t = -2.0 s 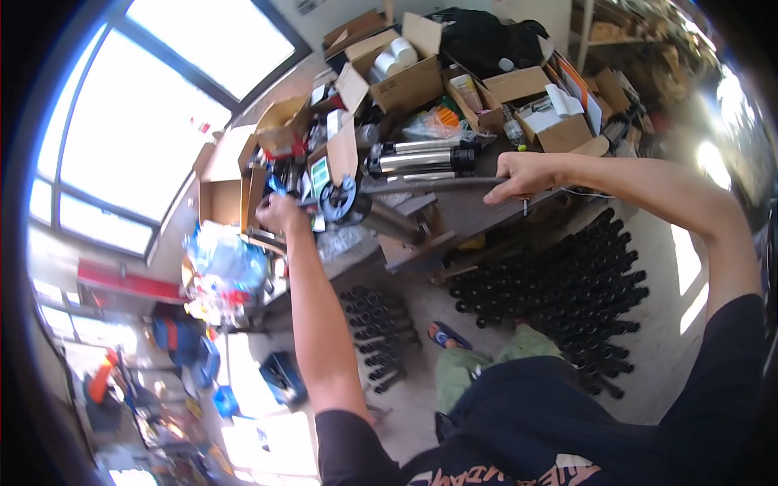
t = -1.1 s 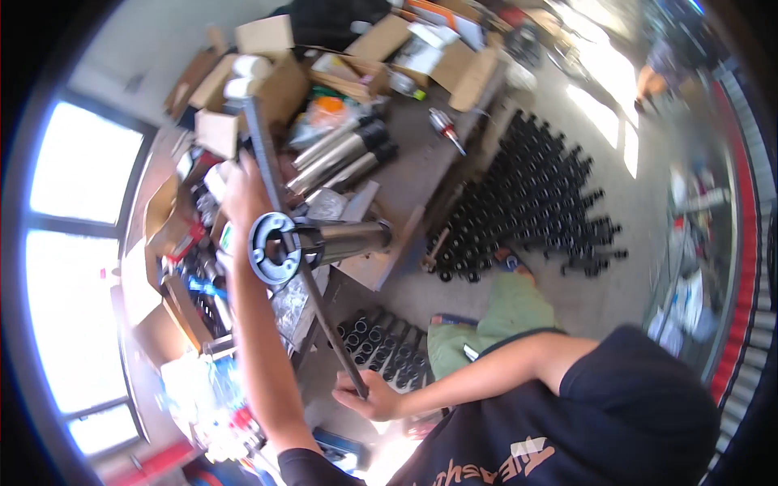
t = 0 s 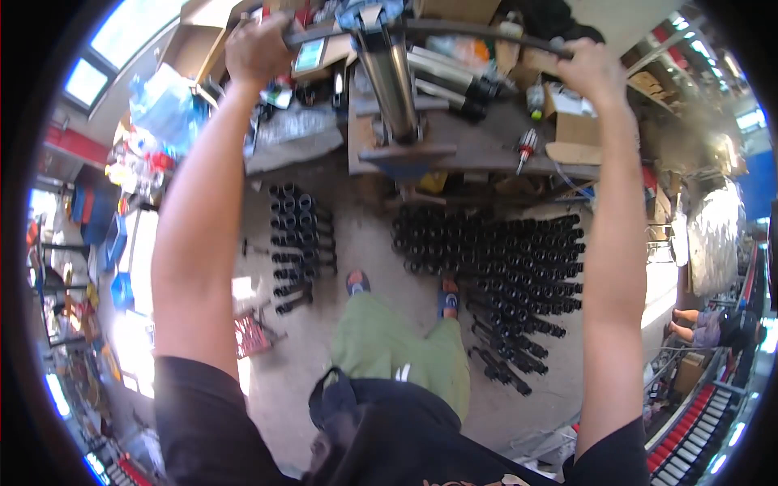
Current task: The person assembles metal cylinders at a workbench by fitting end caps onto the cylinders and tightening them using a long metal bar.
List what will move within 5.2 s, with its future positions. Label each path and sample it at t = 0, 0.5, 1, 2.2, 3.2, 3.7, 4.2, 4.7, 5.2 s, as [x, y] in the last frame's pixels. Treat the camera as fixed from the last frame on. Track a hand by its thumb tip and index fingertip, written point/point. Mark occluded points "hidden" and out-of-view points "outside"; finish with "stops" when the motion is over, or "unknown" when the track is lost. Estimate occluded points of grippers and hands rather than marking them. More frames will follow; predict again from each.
long metal bar: [423, 27] [424, 34] [557, 37] [491, 170] stops
steel cylinder with black end caps: [389, 79] [389, 79] [360, 98] [360, 166] [349, 171] [303, 179] [346, 274] [382, 221] hidden
steel cylinder with black end caps: [292, 304] [292, 304] [292, 304] [292, 304] [292, 304] [292, 304] [292, 304] [294, 308] [289, 324]
left hand: [300, 39]/[283, 29] [294, 21]/[283, 22] [350, 108]/[347, 69] [312, 157]/[415, 153] [300, 159]/[371, 149] [297, 183]/[313, 166] [345, 300]/[326, 289] [298, 313]/[292, 321] [284, 393]/[294, 387]
right hand: [557, 59]/[562, 48] [557, 80]/[570, 83] [609, 55]/[612, 62] [492, 232]/[486, 235] [489, 286]/[491, 290] [475, 260]/[479, 261] [361, 272]/[366, 252] [385, 220]/[399, 211] [494, 234]/[493, 238]

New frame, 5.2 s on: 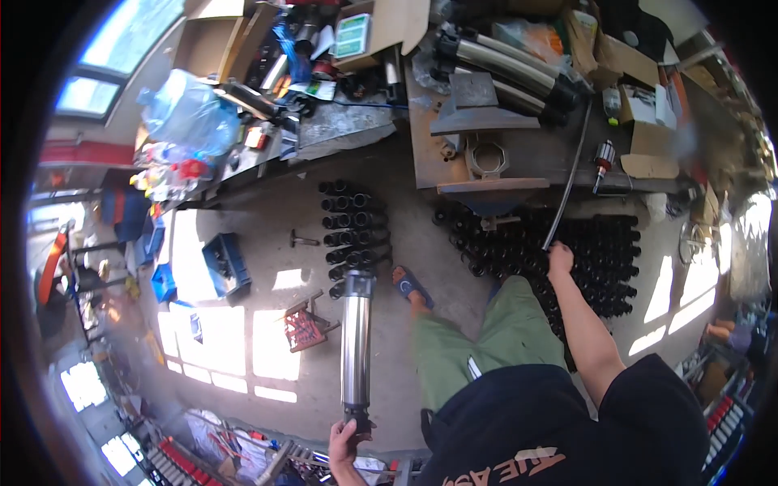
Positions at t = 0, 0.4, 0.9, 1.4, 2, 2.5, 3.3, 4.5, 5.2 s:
long metal bar: [571, 176] [571, 160] [589, 235] [596, 202] [619, 199] [572, 102] outside [438, 116] [521, 55]
steel cylinder with black end caps: [356, 350] [407, 178] [476, 78] [500, 105] [481, 92] [498, 107] [487, 114] stops
left hand: [356, 420]/[363, 409] [471, 205]/[426, 136] [514, 14]/[479, 12] [550, 111]/[534, 77] [510, 73]/[492, 48] [659, 111]/[624, 74] [707, 145]/[699, 149] [370, 301]/[384, 305] [324, 82]/[287, 90]
right hand: [555, 240]/[553, 242] [558, 212]/[551, 227] [580, 321]/[578, 335] [620, 305]/[620, 312] [622, 357]/[653, 295] [291, 342]/[298, 333] [258, 18]/[258, 3] outside [651, 59]/[644, 60]

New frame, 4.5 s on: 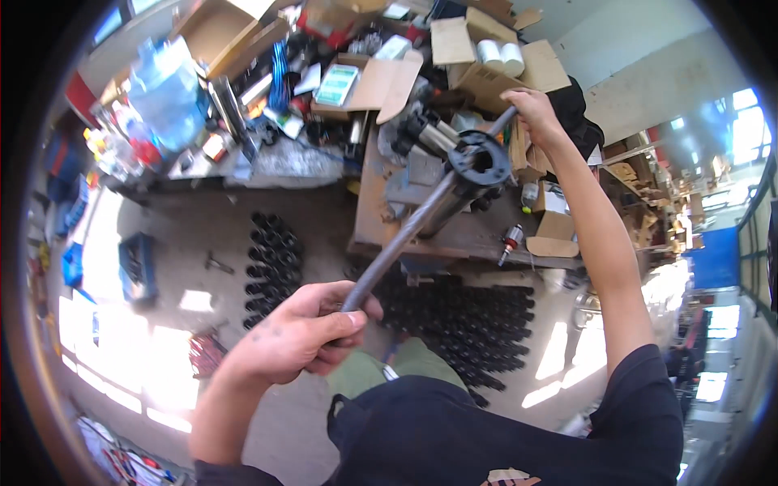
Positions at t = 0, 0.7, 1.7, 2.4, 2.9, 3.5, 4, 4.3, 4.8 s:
long metal bar: [428, 207] [478, 173] [546, 200] [529, 315] [525, 303] [517, 278] stops
steel cylinder with black end caps: [452, 197] [452, 197] [452, 197] [553, 282] [462, 282] [440, 275] [438, 287] [449, 284] [454, 288]
left hand: [369, 316]/[373, 321] [339, 144]/[308, 137] [425, 159]/[408, 150] [510, 294]/[544, 272] [428, 253]/[457, 265] [350, 285]/[407, 232] [384, 256]/[445, 259] [398, 247]/[461, 246] [403, 248]/[479, 239]
right hand: [504, 93]/[502, 99] [569, 175]/[564, 173] [589, 207]/[584, 220] [471, 327]/[463, 349] [475, 315]/[463, 334] [465, 290]/[455, 292] [461, 331]/[456, 338] [446, 321]/[444, 326] [448, 328]/[449, 333]

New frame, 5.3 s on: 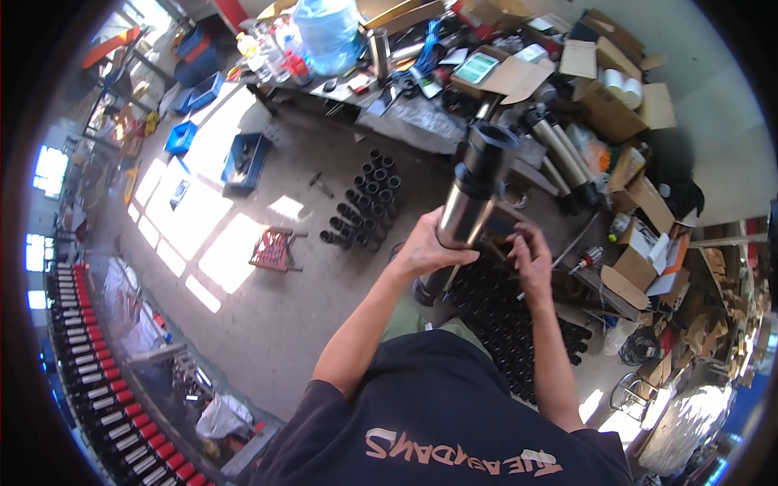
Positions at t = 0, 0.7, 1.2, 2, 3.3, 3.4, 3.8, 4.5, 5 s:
long metal bar: [569, 249] hidden hidden [561, 271] hidden hidden [591, 157] [583, 136] [599, 136]
steel cylinder with black end caps: [466, 213] [417, 261] hidden hidden hidden hidden hidden hidden hidden
steel cylinder with black end caps: [334, 239] [324, 252] [331, 278] [515, 138] [519, 140] [519, 140] [515, 132] [506, 139] [533, 152]
left hand: [475, 256]/[468, 223] [325, 260]/[318, 243] [321, 272]/[317, 281] [542, 122]/[534, 110] [548, 152]/[537, 126] [555, 157]/[543, 129] [556, 143]/[537, 120] [551, 146]/[533, 120] [572, 160]/[554, 130]
right hand: [514, 241]/[518, 226] [417, 263]/[430, 268] [451, 286]/[456, 291] [528, 324]/[518, 338] [400, 213]/[386, 198] [418, 177]/[406, 164] [593, 300]/[604, 266] [652, 210]/[646, 217] [544, 44]/[534, 36]

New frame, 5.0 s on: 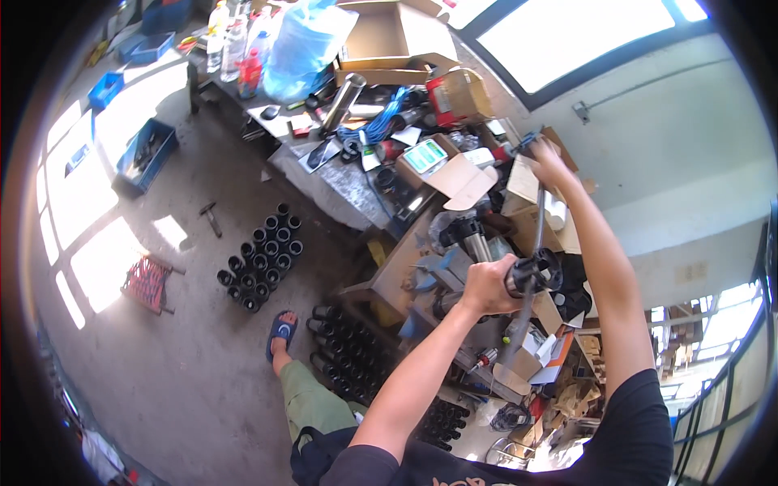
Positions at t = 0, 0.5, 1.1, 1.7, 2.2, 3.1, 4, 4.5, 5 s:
long metal bar: [535, 261] [520, 290] [503, 252] [528, 257] [555, 264] [486, 206] [526, 267] [540, 288] [497, 272]
steel cylinder with black end caps: [496, 286] [473, 265] [465, 265] [449, 297] [477, 281] stops
left hand: [521, 293]/[512, 262] [507, 272]/[494, 247] [506, 273]/[496, 247] [571, 284]/[564, 274] [544, 345]/[541, 374] [446, 302]/[451, 282] [463, 197]/[460, 185] [475, 203]/[478, 196] [476, 253]/[466, 289]
right hand: [522, 169]/[515, 157] [490, 423]/[490, 414] [532, 353]/[536, 344] [327, 235]/[330, 228] [540, 163]/[553, 159] [550, 135]/[548, 141] [588, 312]/[579, 323] [605, 355]/[595, 365] [576, 356]/[570, 368]

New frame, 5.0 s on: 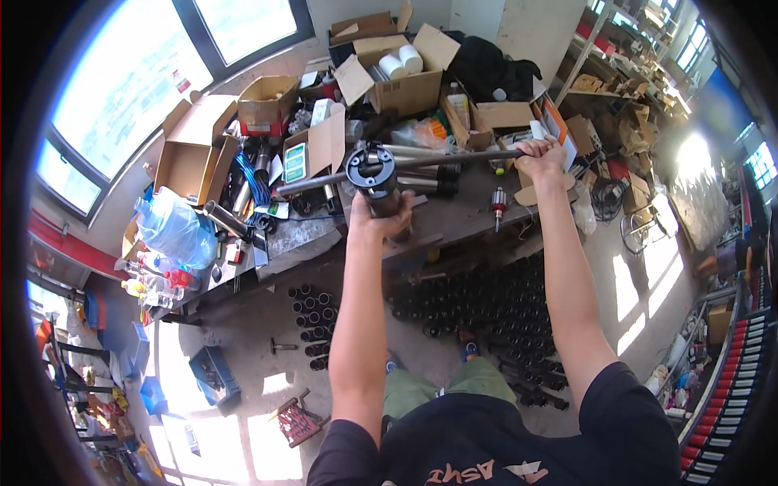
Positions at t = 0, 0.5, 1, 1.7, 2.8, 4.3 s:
long metal bar: [407, 164] [533, 207] [499, 216] [470, 237] [463, 235] [462, 239]
steel cylinder with black end caps: [383, 197] [418, 244] [406, 256] [394, 282] [378, 290] [354, 306]
left hand: [368, 180]/[404, 201] [395, 243]/[422, 214] [374, 272]/[407, 225] [360, 275]/[399, 255] [337, 277]/[369, 264] [334, 296]/[363, 284]
right hand: [554, 137]/[558, 153] [643, 194]/[635, 210] [536, 254]/[527, 249] [468, 273]/[473, 283] [462, 270]/[461, 279] [458, 270]/[460, 273]

